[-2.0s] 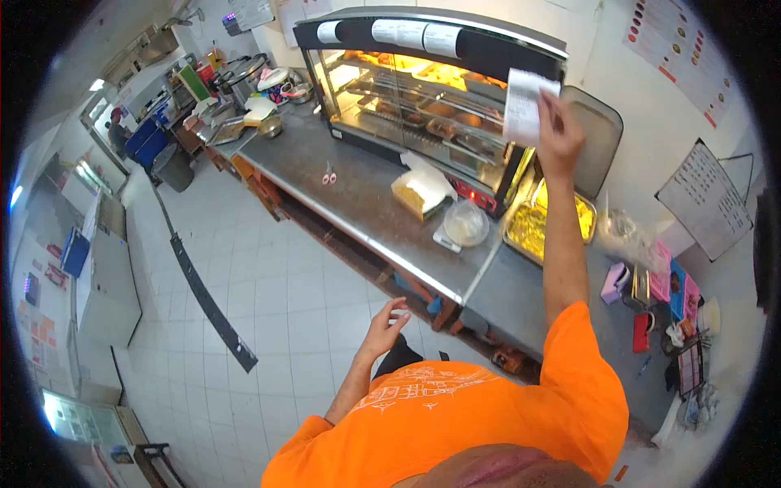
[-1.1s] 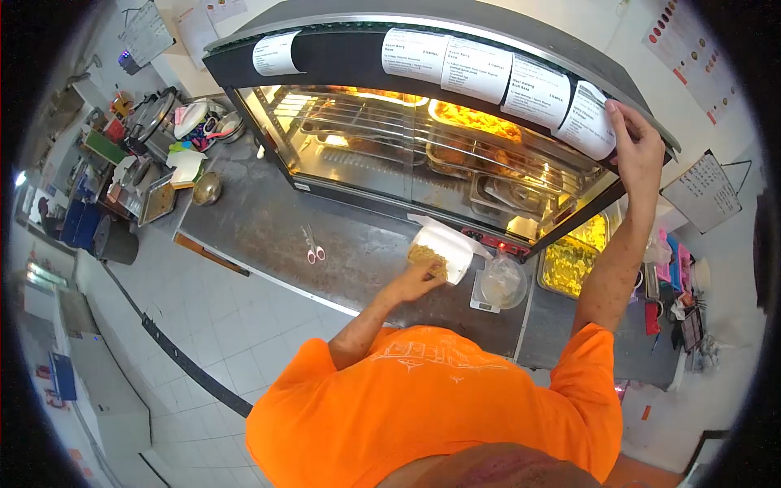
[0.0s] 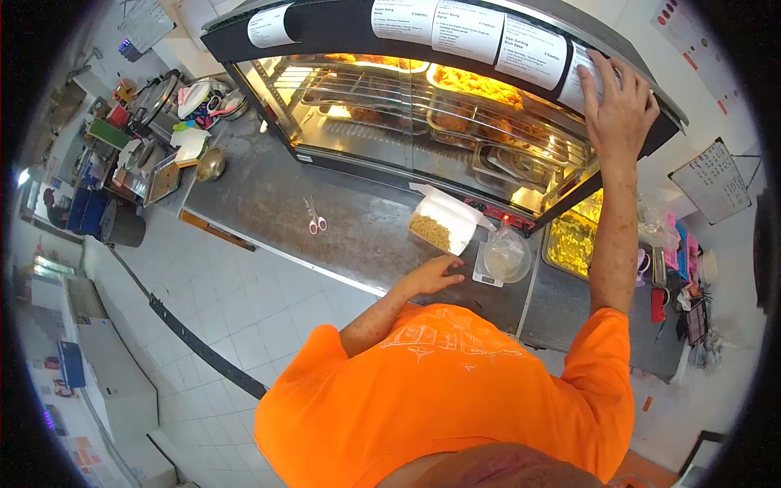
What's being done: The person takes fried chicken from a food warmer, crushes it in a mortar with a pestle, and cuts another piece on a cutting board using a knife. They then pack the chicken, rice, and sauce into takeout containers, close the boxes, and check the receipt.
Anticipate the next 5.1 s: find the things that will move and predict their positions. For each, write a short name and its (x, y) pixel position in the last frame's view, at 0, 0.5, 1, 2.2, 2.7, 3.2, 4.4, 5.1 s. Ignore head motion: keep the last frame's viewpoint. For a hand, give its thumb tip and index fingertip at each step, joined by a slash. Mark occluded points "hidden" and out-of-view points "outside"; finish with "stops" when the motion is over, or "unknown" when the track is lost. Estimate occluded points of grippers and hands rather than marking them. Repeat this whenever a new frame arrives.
pink-handled scissors: (315, 218) (315, 218) (315, 218) (315, 218) (315, 218) (315, 218) (245, 208) (223, 197)
left hand: (462, 279)/(462, 263) (442, 274)/(439, 261) (477, 275)/(472, 257) (345, 284)/(339, 281) (331, 273)/(329, 271) (335, 253)/(334, 250) (216, 229)/(218, 228) (228, 192)/(232, 190)
right hand: (583, 73)/(596, 53) (580, 178)/(582, 177) (517, 245)/(524, 238) (357, 245)/(352, 246) (340, 239)/(335, 234) (331, 213)/(329, 210) (234, 204)/(235, 197) (292, 111)/(297, 111)

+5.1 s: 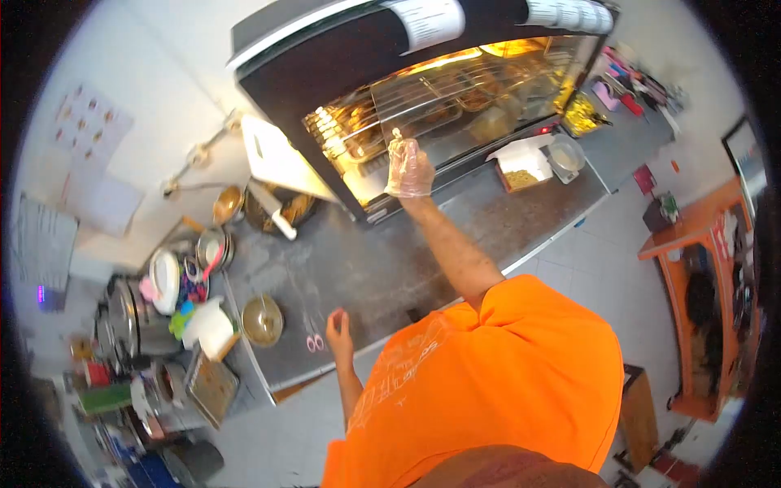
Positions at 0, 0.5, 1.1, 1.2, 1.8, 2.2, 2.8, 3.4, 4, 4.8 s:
white-handled knife: (273, 210) (273, 210) (273, 210) (273, 210) (273, 210) (263, 199) (271, 174) stops
dark stone pestle: (284, 192) (284, 192) (284, 192) (284, 192) (284, 192) (284, 192) (267, 192) (249, 201) (260, 192) (266, 201)
metal bowl with spoon: (262, 321) (262, 321) (262, 321) (262, 321) (262, 321) (262, 321) (265, 321) (263, 322) (240, 301) (225, 291)
fried chicken piece: hidden hidden hidden (390, 134) (260, 219) (258, 212) (258, 212) (258, 212) (258, 212) (252, 195)
sliding glass door: (442, 116) (499, 92) stops
left hand: (344, 314)/(341, 309) (356, 304)/(355, 301) (373, 314)/(371, 312) (371, 321)/(368, 318) (324, 336)/(325, 333) (307, 335)/(311, 332) (285, 339)/(296, 338) (272, 344)/(282, 342) (248, 320)/(255, 321) (273, 334)/(279, 332)
right hand: (390, 152)/(396, 149) (366, 147)/(371, 145) (381, 132)/(390, 124) (394, 142)/(399, 135) (255, 227)/(259, 221) (277, 222)/(278, 212) (276, 200)/(273, 182) (250, 215)/(247, 204) (256, 197)/(268, 185) (253, 211)/(247, 198)

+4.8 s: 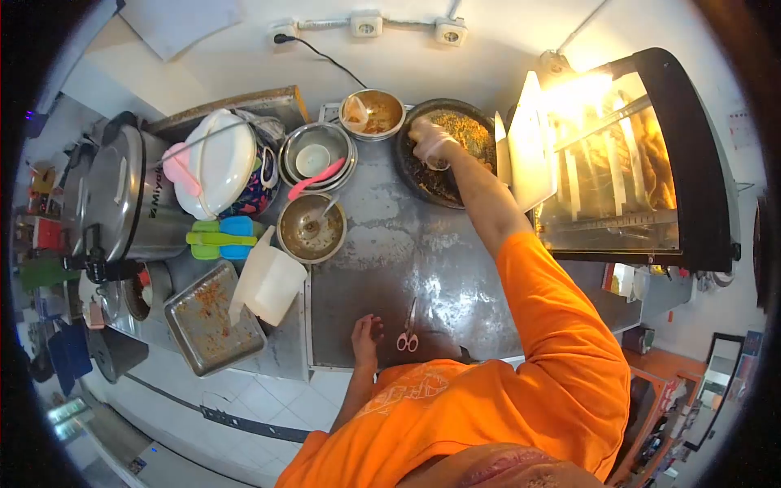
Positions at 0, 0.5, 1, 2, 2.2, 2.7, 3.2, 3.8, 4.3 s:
white paper receipt: (732, 273) (732, 273) (732, 273) (732, 273) (732, 273) (732, 273) (714, 334) (663, 369) (683, 292)
paper takeout box with rice: (621, 280) (621, 280) (621, 280) (621, 280) (621, 280) (623, 280) (605, 265) (635, 314) (667, 291)
dark stone pestle: (467, 171) (476, 188) hidden hidden hidden hidden hidden hidden hidden
fried chicken piece: (420, 129) (507, 283) (629, 275) stops
sliding glass door: (674, 260) (674, 260) (674, 260) (676, 287) (673, 288) (683, 294) (683, 294) hidden hidden
left hand: (367, 319)/(371, 316) (408, 321)/(409, 319) (502, 327)/(497, 326) (607, 337)/(608, 326) (655, 335)/(664, 321) (734, 281)/(741, 266) (716, 344)/(719, 337) (660, 378)/(665, 373) (685, 302)/(687, 293)
right hand: (416, 152)/(413, 129) (517, 287)/(510, 282) (627, 282)/(632, 271) (631, 285)/(644, 268) (617, 298)/(626, 273) (636, 285)/(637, 285) (616, 275)/(617, 273) (649, 311)/(644, 314) (679, 286)/(677, 285)

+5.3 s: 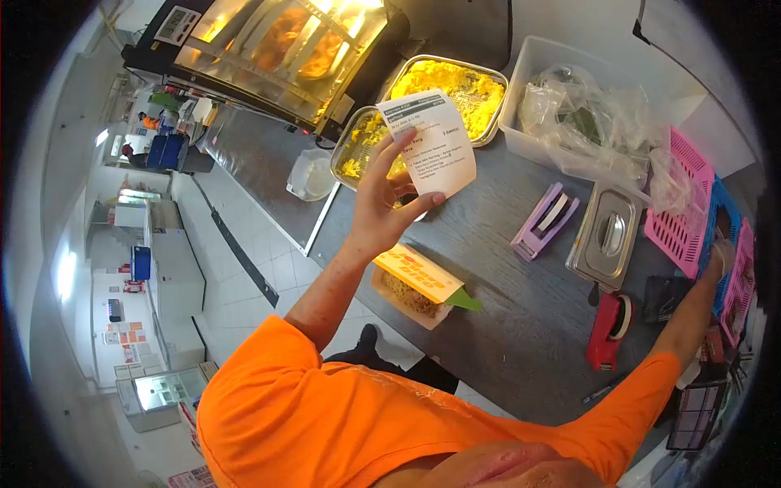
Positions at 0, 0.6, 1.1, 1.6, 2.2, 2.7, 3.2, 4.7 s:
white paper receipt: (430, 143) (333, 200) (384, 271) stops
paper takeout box with rice: (417, 285) (417, 285) (437, 275) (414, 279) stops
round clear plastic container: (314, 173) (314, 173) (314, 173) (314, 173) (305, 179) (338, 168) (296, 169) (296, 169)
left hand: (443, 199)/(414, 129) (323, 260)/(298, 197) (369, 296)/(369, 265) (360, 300)/(362, 274) (248, 304)/(246, 299) (239, 231)/(243, 230) (210, 179)/(216, 179) (208, 140)/(208, 131)
right hand: (725, 213)/(731, 211) (379, 309)/(383, 304) (463, 299)/(473, 304) (436, 320)/(451, 335) (265, 215)/(282, 209) (323, 200)/(331, 196) (202, 107)/(204, 104) (220, 56)/(227, 49)

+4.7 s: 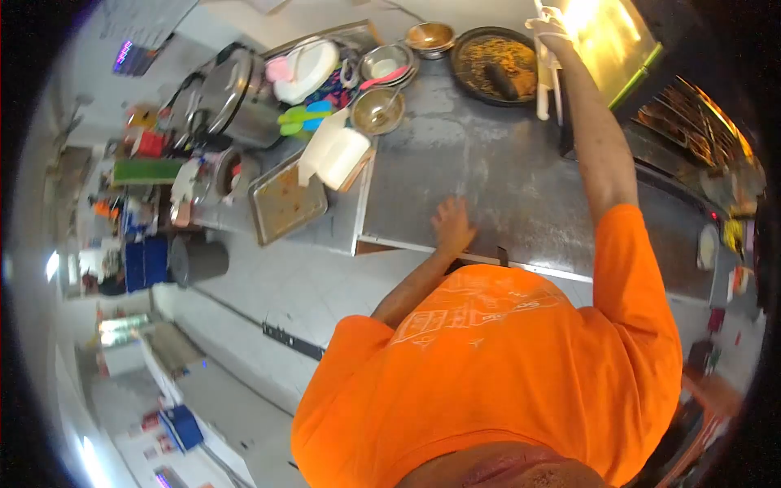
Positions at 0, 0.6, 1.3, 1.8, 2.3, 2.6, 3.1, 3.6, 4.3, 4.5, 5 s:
white-handled knife: (542, 83) (542, 83) (542, 83) (542, 83) (542, 83) (542, 83) (547, 72) (535, 210) (556, 185) (565, 185) (558, 181)
white cutting board: (553, 61) (550, 204) (536, 202) stops
flat fried chicken cutlet: hidden hidden hidden hidden (621, 173) (527, 206) (532, 209) (532, 209) (532, 209) (528, 202) (536, 199)
left hand: (475, 225)/(463, 200) (397, 210)/(389, 194) (492, 269)/(488, 268) (497, 271)/(491, 275) (433, 340)/(432, 349) (452, 333)/(454, 342) (424, 283)/(423, 285) (546, 169)/(544, 165) (535, 149)/(531, 143) (487, 175)/(483, 172) (480, 185)/(477, 183)
right hand: (526, 25)/(534, 18) (526, 228)/(544, 204) (710, 123)/(715, 124) unknown

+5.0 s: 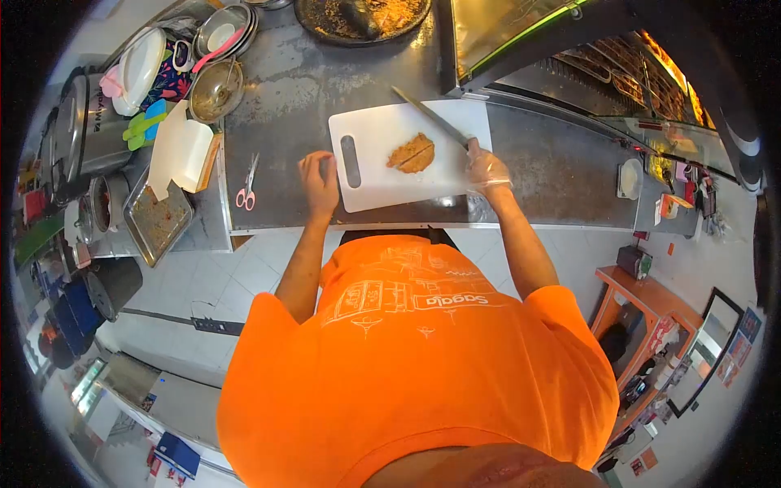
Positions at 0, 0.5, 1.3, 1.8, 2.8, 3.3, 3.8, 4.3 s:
white-handled knife: (439, 123) (403, 162) (417, 149) (430, 147) (446, 130) (456, 148) (456, 148) hidden
sliding glass door: hidden hidden hidden hidden hidden (653, 119) (634, 92) hidden
left hand: (333, 158)/(330, 155) (414, 120)/(409, 113) (428, 102)/(421, 104) (443, 86)/(434, 93) (321, 147)/(319, 144) (627, 170)/(654, 167) (632, 125)/(653, 122) (630, 264)/(628, 245)
right hand: (468, 161)/(464, 151) (420, 200)/(420, 181) (431, 205)/(439, 180) (443, 175)/(445, 169) (461, 156)/(476, 141) (542, 270)/(556, 259) (572, 318)/(571, 313) (549, 364)/(545, 364)

